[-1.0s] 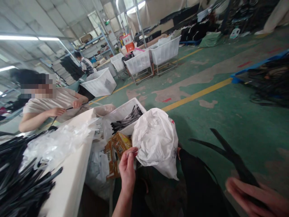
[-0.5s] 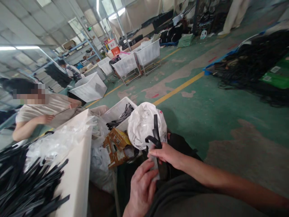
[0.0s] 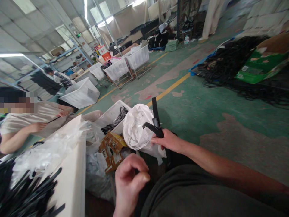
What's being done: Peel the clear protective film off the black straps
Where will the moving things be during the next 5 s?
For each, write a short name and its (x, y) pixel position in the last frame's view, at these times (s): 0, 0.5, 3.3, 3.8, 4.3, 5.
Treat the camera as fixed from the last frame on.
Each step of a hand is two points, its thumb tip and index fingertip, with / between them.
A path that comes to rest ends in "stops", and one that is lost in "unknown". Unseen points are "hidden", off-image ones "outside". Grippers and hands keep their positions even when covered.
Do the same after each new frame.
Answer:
bunch of black straps: (158, 127) (155, 132) hidden hidden (152, 145) (149, 160)
clear plastic sleeve: (159, 154) (149, 149) (142, 148) (136, 151) (130, 153) (127, 157)
left hand: (148, 167)/(144, 165) (151, 154)/(153, 160) (139, 146)/(140, 146) unknown
right hand: (151, 141)/(152, 145) (151, 145)/(157, 149) unknown

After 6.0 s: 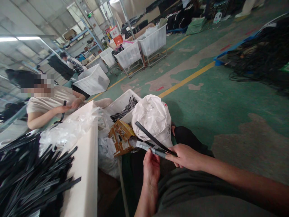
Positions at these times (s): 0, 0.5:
bunch of black straps: (163, 148) (167, 154)

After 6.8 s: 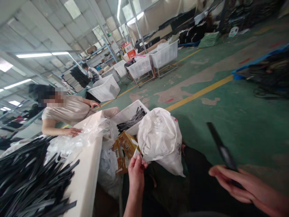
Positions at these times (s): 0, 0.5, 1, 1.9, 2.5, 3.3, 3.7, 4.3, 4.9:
bunch of black straps: (228, 160) (168, 171) (178, 139) (168, 137) hidden hidden (186, 184) (170, 192) (176, 190)
clear plastic sleeve: (137, 153) (160, 191) (165, 184) (165, 191) hidden hidden (143, 176) stops
single black strap: hidden hidden hidden hidden hidden hidden (164, 182) (160, 195) (163, 192)
left hand: (140, 155)/(141, 153) (162, 204)/(167, 202) outside/(157, 214) outside unknown
right hand: (207, 168)/(203, 180) (160, 191)/(165, 201) (165, 156)/(168, 157) (161, 155)/(163, 159) unknown

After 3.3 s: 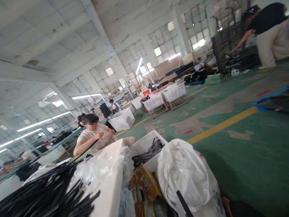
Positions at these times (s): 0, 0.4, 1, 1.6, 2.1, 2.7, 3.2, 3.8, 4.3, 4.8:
bunch of black straps: hidden outside outside outside outside outside outside outside outside (217, 204)
clear plastic sleeve: hidden outside outside (173, 216) outside outside outside outside outside outside

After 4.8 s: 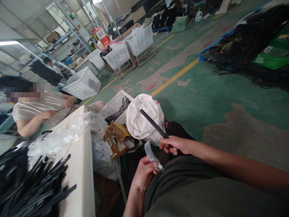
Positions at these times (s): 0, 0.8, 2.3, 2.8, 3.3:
bunch of black straps: (158, 129) (173, 115) (186, 103) (182, 103) (149, 90)
clear plastic sleeve: (152, 157) (151, 141) (151, 134) (145, 136) (124, 111)
single black strap: (154, 159) (152, 140) (151, 134) (147, 134) (125, 110)
left hand: (159, 163)/(159, 163) (129, 161)/(134, 156) unknown
right hand: (158, 141)/(160, 150) (162, 123)/(164, 128) (175, 108)/(173, 114) (171, 108)/(176, 116) (142, 93)/(145, 99)

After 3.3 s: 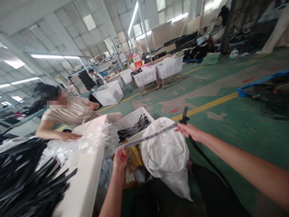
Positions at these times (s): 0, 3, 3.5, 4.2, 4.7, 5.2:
bunch of black straps: (185, 122) (200, 201) (203, 181) (220, 185) (222, 185) (214, 179)
clear plastic sleeve: hidden hidden hidden hidden (161, 155) (161, 166)
left hand: (119, 151)/(121, 150) (196, 190)/(198, 189) (171, 178)/(182, 185) (166, 144)/(164, 146) (158, 154)/(161, 159) (155, 160)/(157, 162)
right hand: (176, 123)/(177, 130) outside (207, 185)/(206, 194) (215, 184)/(219, 195) (215, 182)/(218, 194) (210, 180)/(210, 192)

